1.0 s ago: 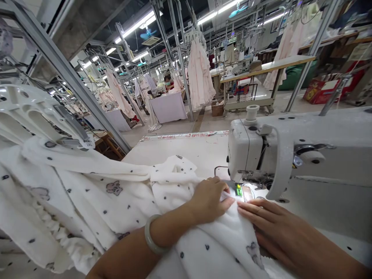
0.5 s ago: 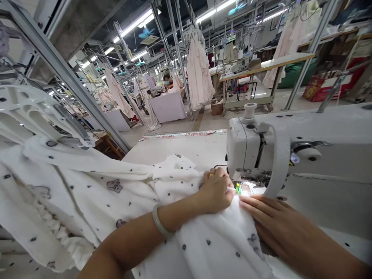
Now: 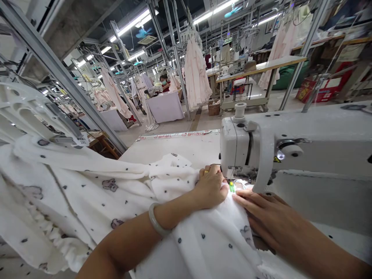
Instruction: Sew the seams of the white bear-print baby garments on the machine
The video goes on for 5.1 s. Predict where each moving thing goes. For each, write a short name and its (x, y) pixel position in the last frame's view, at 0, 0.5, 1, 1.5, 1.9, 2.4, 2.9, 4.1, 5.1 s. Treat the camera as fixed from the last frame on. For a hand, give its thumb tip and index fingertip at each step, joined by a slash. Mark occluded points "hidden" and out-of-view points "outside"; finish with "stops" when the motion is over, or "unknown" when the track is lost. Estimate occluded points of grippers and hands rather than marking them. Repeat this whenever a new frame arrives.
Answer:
white bear-print garment: (166, 195) (166, 204) (165, 208) (166, 202) (167, 200) (166, 203) (165, 200) stops
left hand: (224, 184)/(223, 188) (241, 260)/(239, 238) (224, 235)/(231, 236) (228, 222)/(239, 219) (230, 224)/(239, 207) (224, 210)/(224, 211) (235, 220)/(224, 204) (225, 209)/(230, 206) (225, 215)/(234, 212)
right hand: (244, 212)/(227, 194) (255, 239)/(253, 230) outside (257, 255)/(241, 265) (257, 262)/(237, 256) (259, 246)/(240, 246) (249, 224)/(241, 221) (247, 222)/(228, 214) (254, 220)/(250, 226)

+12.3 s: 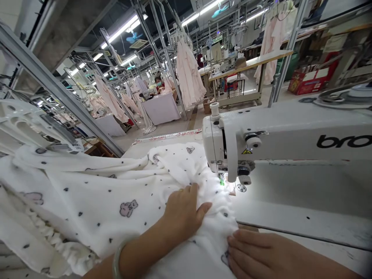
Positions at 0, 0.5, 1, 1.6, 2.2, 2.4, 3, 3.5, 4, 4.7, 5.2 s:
white bear-print garment: (160, 195) (159, 197) (159, 191) (158, 189) (160, 189) (159, 189) (164, 179) (166, 186) (167, 181) stops
left hand: (205, 200)/(199, 194) (196, 194)/(209, 186) (206, 193)/(218, 189) (204, 186)/(196, 187) (205, 199)/(218, 193) (202, 193)/(218, 188) (201, 178)/(215, 177) (214, 209)/(219, 213) (217, 197)/(211, 197) (221, 204)/(218, 195) (218, 212)/(224, 204)

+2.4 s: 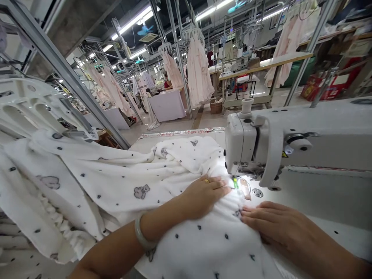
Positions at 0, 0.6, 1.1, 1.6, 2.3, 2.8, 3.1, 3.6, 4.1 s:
white bear-print garment: (170, 186) (174, 176) (178, 183) (178, 178) (180, 180) (178, 180) (178, 179) (176, 177) (178, 175)
left hand: (214, 194)/(231, 190) (213, 178)/(228, 179) (230, 213)/(235, 217) (234, 200)/(225, 199) (235, 207)/(233, 198) (232, 215)/(238, 208) (230, 211)/(240, 209) (228, 205)/(237, 203) (229, 192)/(232, 195)
right hand: (256, 221)/(243, 228) (248, 205)/(237, 206) (253, 201)/(246, 206) (250, 211)/(239, 213) (256, 226)/(257, 239) (255, 226)/(271, 245) (256, 222)/(268, 237) (252, 208)/(237, 196) (258, 201)/(253, 204)

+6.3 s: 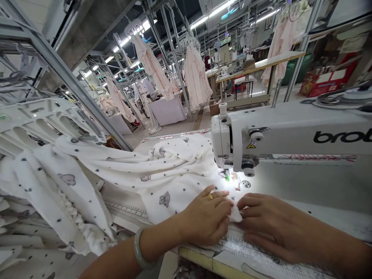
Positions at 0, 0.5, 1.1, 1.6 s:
white bear-print garment: (176, 174) (175, 167) stops
left hand: (228, 220)/(233, 215) (218, 198)/(224, 196) (224, 195)/(227, 196) (225, 192)/(226, 194)
right hand: (242, 230)/(241, 238) (235, 218)/(229, 214) (237, 209)/(244, 218) (235, 207)/(236, 210)

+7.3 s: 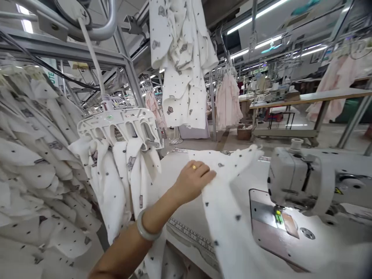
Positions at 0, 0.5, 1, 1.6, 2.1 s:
white bear-print garment: (224, 201) (222, 221) (229, 206) (230, 197) (229, 196)
left hand: (205, 175)/(211, 177) (238, 186)/(244, 187) (271, 245)/(284, 243) (266, 226)/(281, 228) (264, 222)/(277, 227)

